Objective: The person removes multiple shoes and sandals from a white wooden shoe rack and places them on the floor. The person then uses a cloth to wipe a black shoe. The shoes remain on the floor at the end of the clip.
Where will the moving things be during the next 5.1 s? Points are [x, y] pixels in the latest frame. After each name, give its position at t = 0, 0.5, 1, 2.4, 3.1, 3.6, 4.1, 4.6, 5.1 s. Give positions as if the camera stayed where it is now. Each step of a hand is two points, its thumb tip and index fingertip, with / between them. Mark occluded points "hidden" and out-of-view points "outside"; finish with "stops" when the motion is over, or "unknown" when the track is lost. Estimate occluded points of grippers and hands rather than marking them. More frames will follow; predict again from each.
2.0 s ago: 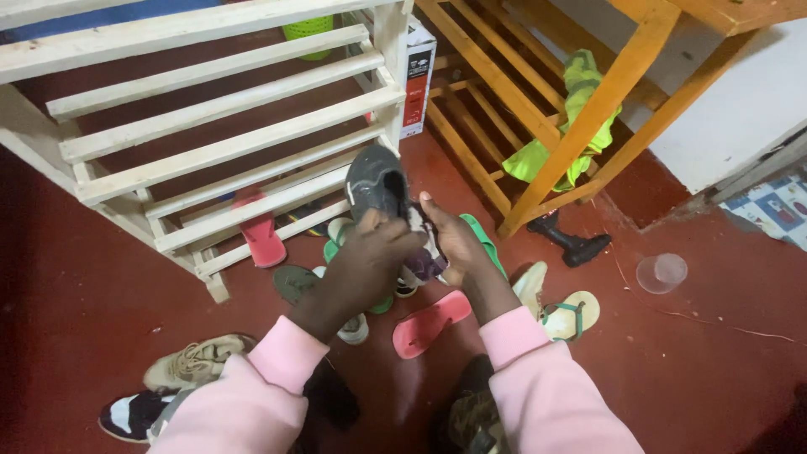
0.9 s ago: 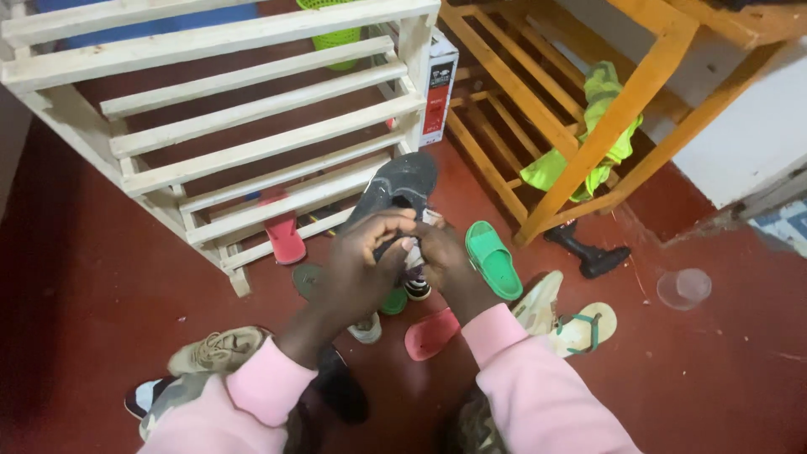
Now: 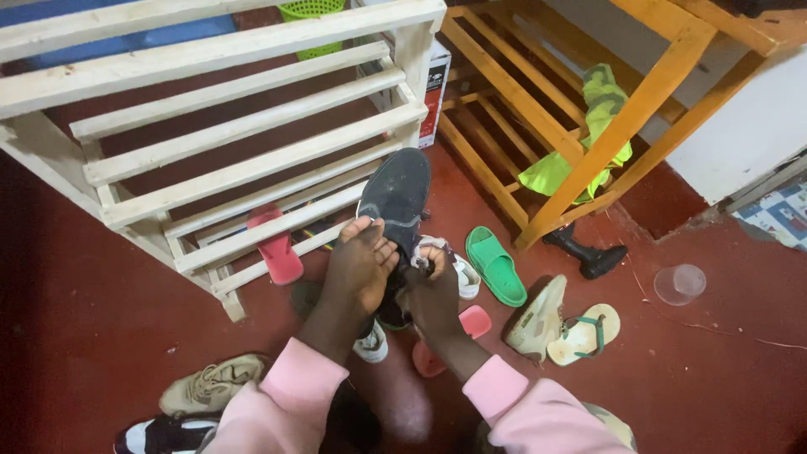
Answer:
black slip-on shoe: [391, 227] [375, 222] [346, 226] [339, 217] [354, 231] [353, 225] [353, 217] [356, 232] [342, 216]
purple and white cloth: [426, 256] [410, 260] [433, 238] [411, 244] [411, 236] [417, 232] [419, 225] [432, 214] [408, 214]
left hand: [376, 225]/[370, 218] [370, 228]/[360, 217] [351, 225]/[356, 208] [356, 226]/[366, 215] [357, 228]/[335, 207] [361, 226]/[355, 220] [376, 234]/[361, 219] [370, 229]/[362, 218] [375, 221]/[359, 210]
right hand: [407, 270]/[411, 256] [393, 266]/[399, 250] [446, 226]/[445, 214] [392, 288]/[417, 216] [413, 278]/[419, 221] [416, 277]/[423, 220] [419, 268]/[425, 214] [428, 232]/[437, 211] [423, 247]/[410, 210]

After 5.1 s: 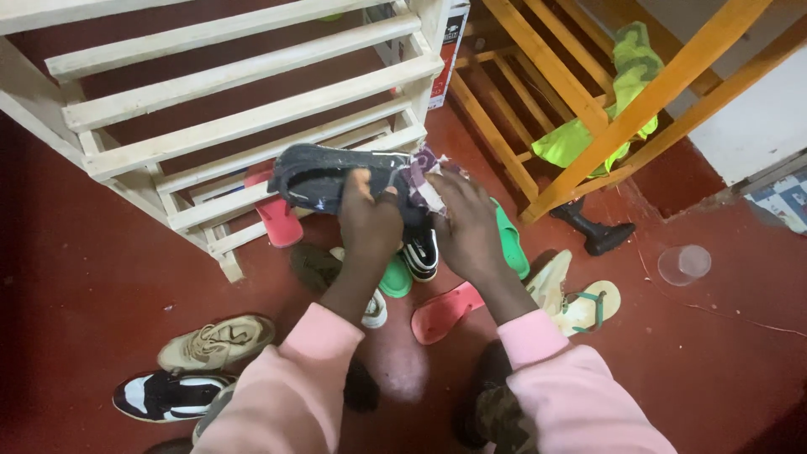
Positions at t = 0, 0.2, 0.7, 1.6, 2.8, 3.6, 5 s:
black slip-on shoe: [356, 180] [355, 180] [363, 173] [348, 174] [390, 216] [397, 248] [380, 189]
purple and white cloth: [427, 182] [425, 184] [479, 186] [417, 187] [433, 181] [439, 182] [412, 195]
left hand: [391, 188]/[374, 174] [382, 185]/[373, 172] [374, 181]/[363, 171] [380, 193]/[374, 179] [397, 207]/[390, 199] [411, 215]/[412, 213] [381, 191]/[381, 183]
right hand: [441, 217]/[431, 177] [460, 214]/[441, 185] [470, 195]/[484, 179] [447, 221]/[424, 189] [428, 209]/[443, 156] [439, 196]/[448, 169] [423, 209]/[435, 165]

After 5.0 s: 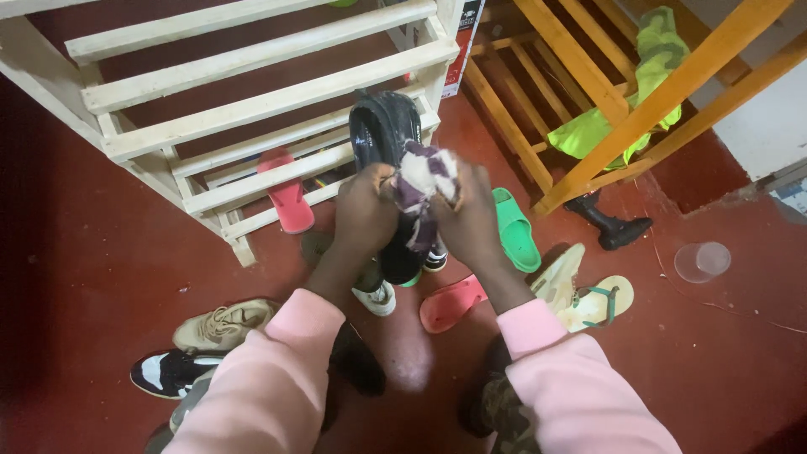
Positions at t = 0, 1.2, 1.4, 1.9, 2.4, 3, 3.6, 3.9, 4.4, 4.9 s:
black slip-on shoe: [392, 177] [380, 162] [375, 171] [366, 167] [367, 169] [372, 164] [395, 164] [398, 187] [411, 228] [399, 208]
purple and white cloth: [425, 184] [424, 185] [439, 194] [427, 181] [433, 182] [449, 186] [440, 175] [418, 185] [446, 174] [421, 202]
left hand: [393, 179]/[394, 171] [393, 169]/[393, 167] [378, 167]/[374, 164] [385, 168]/[387, 170] [387, 171]/[390, 175] [376, 167]/[373, 169] [400, 174]/[398, 169] [396, 180]/[404, 154] [415, 204]/[433, 187] [393, 190]/[411, 178]
right hand: [436, 199]/[449, 153] [439, 209]/[424, 171] [455, 204]/[451, 169] [443, 201]/[441, 162] [448, 209]/[433, 174] [459, 192]/[455, 162] [451, 182]/[481, 142] [424, 198]/[424, 168] [450, 182]/[451, 143] [427, 212]/[415, 188]

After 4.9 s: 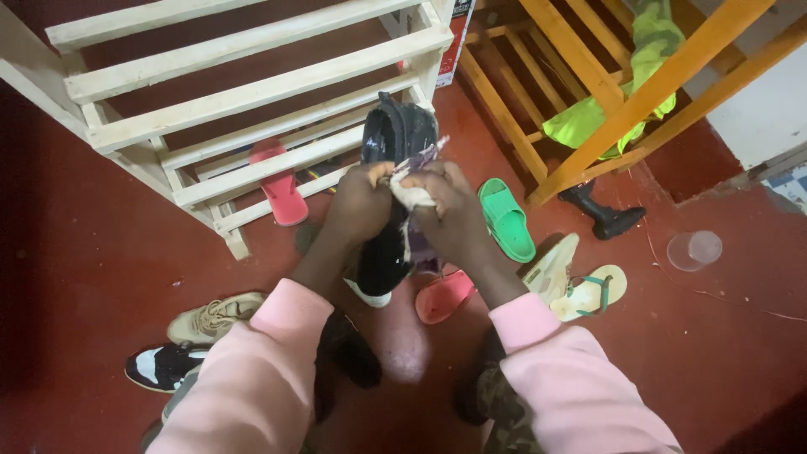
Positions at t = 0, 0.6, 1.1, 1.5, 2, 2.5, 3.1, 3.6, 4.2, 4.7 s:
black slip-on shoe: [392, 202] [388, 202] [400, 201] [392, 203] [383, 183] [387, 190] [392, 206] [398, 200] [394, 193] [378, 211]
purple and white cloth: [415, 195] [414, 199] [437, 165] [409, 185] [419, 180] [437, 175] [429, 178] [436, 188] [447, 181] [419, 168]
left hand: [386, 183]/[404, 171] [382, 182]/[399, 169] [398, 187]/[412, 176] [385, 185]/[403, 172] [376, 173]/[377, 155] [374, 180]/[379, 162] [389, 182]/[398, 173] [390, 189]/[397, 176] [395, 187]/[392, 180] [402, 188]/[407, 180]
right hand: [421, 205]/[408, 180] [429, 210]/[410, 204] [435, 170]/[458, 125] [417, 211]/[404, 179] [432, 200]/[422, 168] [445, 178]/[456, 145] [434, 176]/[443, 149] [427, 176]/[447, 154] [451, 165]/[475, 145] [425, 188]/[428, 140]

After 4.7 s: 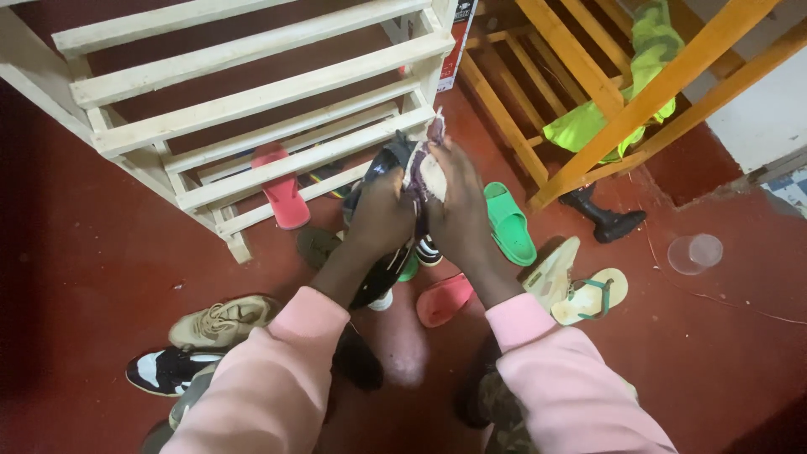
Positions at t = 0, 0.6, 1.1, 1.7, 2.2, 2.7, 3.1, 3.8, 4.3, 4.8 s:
black slip-on shoe: [385, 214] [385, 212] [407, 203] [413, 195] [346, 217] [344, 217] [359, 210] [405, 206] [400, 207] [411, 211]
purple and white cloth: [426, 172] [430, 173] [468, 178] [477, 162] [434, 194] [427, 186] [458, 193] [479, 173] [461, 167] [429, 154]
left hand: [408, 192]/[414, 183] [415, 200]/[411, 189] [408, 202]/[409, 190] [445, 208]/[424, 187] [433, 236]/[427, 218] [424, 232]/[420, 220] [447, 236]/[423, 226] [404, 169]/[415, 168] [372, 156]/[397, 163] [401, 161]/[420, 169]
right hand: [431, 192]/[435, 144] [431, 189]/[439, 153] [479, 161]/[503, 141] [483, 153]/[489, 124] [431, 191]/[421, 167] [430, 198]/[417, 173] [465, 182]/[454, 173] [506, 157]/[492, 142] [463, 164]/[487, 140] [427, 181]/[425, 155]

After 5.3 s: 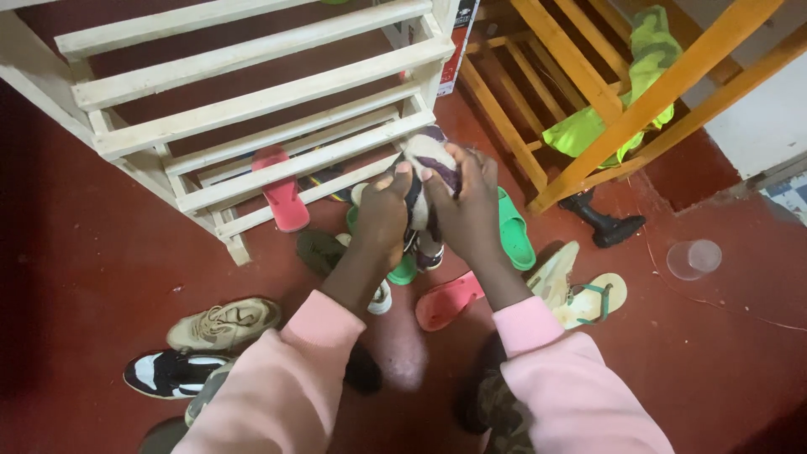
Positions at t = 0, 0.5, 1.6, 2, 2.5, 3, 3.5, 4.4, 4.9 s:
black slip-on shoe: [409, 208] [413, 214] [384, 208] [373, 214] [373, 217] [411, 196] [405, 196] [408, 196] [400, 178]
purple and white cloth: [431, 160] [465, 170] [447, 187] [434, 181] [437, 180] [447, 174] [432, 180] [440, 171] [419, 206]
left hand: [404, 165]/[427, 171] [389, 163]/[409, 174] [427, 189]/[436, 186] [426, 198]/[435, 197] [426, 197]/[437, 187] [420, 184]/[430, 176] [413, 170]/[428, 160] [400, 162]/[409, 156] [383, 150]/[385, 154]
right hand: [427, 174]/[448, 146] [479, 156]/[485, 141] [446, 168]/[461, 158] [430, 186]/[436, 169] [436, 177]/[443, 166] [449, 171]/[466, 154] [439, 187]/[445, 159] [439, 176]/[450, 146] [423, 217]/[416, 189]

